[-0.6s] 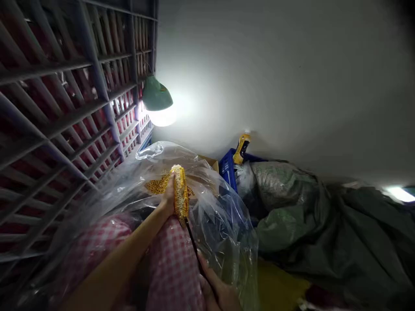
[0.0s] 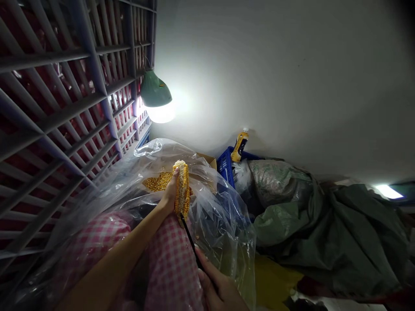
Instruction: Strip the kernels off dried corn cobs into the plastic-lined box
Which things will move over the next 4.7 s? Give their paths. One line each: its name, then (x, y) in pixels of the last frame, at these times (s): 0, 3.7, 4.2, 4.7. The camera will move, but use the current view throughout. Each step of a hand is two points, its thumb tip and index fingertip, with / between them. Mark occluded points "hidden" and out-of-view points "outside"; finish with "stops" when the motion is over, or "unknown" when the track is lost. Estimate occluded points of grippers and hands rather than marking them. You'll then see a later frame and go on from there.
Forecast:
dried corn cob: (182, 189) (176, 190) (173, 186) (176, 190)
orange-handled screwdriver: (198, 262) hidden (175, 267) (195, 262)
left hand: (178, 170)/(189, 183) (172, 171)/(178, 179) (171, 170)/(176, 178) (170, 170)/(180, 180)

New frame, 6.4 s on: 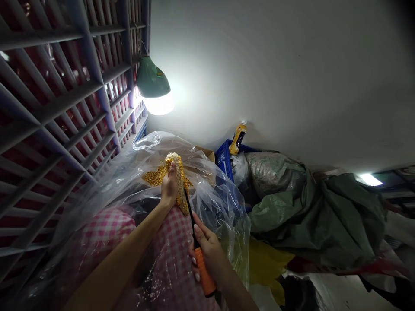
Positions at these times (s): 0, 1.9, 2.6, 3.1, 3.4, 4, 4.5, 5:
dried corn cob: (179, 182) (183, 189) stops
orange-handled screwdriver: (196, 244) (200, 233) (195, 232) (197, 231) (196, 227) (192, 221) (198, 227) (195, 223)
left hand: (174, 165)/(182, 174) (176, 165)/(187, 178) (178, 165)/(188, 179) (178, 166)/(188, 179) (180, 165)/(188, 179) (178, 166)/(183, 179) stops
right hand: (193, 225)/(190, 215) (195, 222)/(195, 209) (195, 214)/(195, 205) (194, 217)/(194, 205) (192, 216)/(193, 203) (188, 207)/(190, 198) (195, 214)/(194, 202) (193, 206)/(192, 197)

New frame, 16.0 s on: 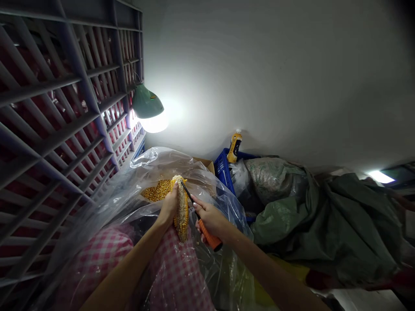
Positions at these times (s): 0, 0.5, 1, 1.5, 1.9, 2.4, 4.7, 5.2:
dried corn cob: (181, 208) (173, 203) (179, 210) (185, 210) (185, 206) hidden (178, 202) (177, 202)
orange-handled screwdriver: (200, 217) (183, 218) (203, 218) (208, 176) (200, 172) (194, 173) hidden hidden
left hand: (179, 182)/(183, 194) (176, 182)/(179, 197) (177, 182)/(182, 193) (189, 183)/(190, 185) (189, 183)/(189, 183) unknown
right hand: (192, 204)/(189, 194) (184, 202)/(177, 197) (197, 208)/(192, 200) (199, 176)/(197, 179) (195, 176)/(192, 177) (191, 177)/(190, 179) unknown

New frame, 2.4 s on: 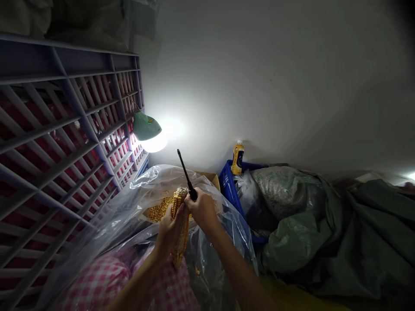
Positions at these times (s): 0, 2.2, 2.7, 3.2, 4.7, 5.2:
orange-handled screwdriver: (191, 191) hidden hidden (210, 310) outside outside

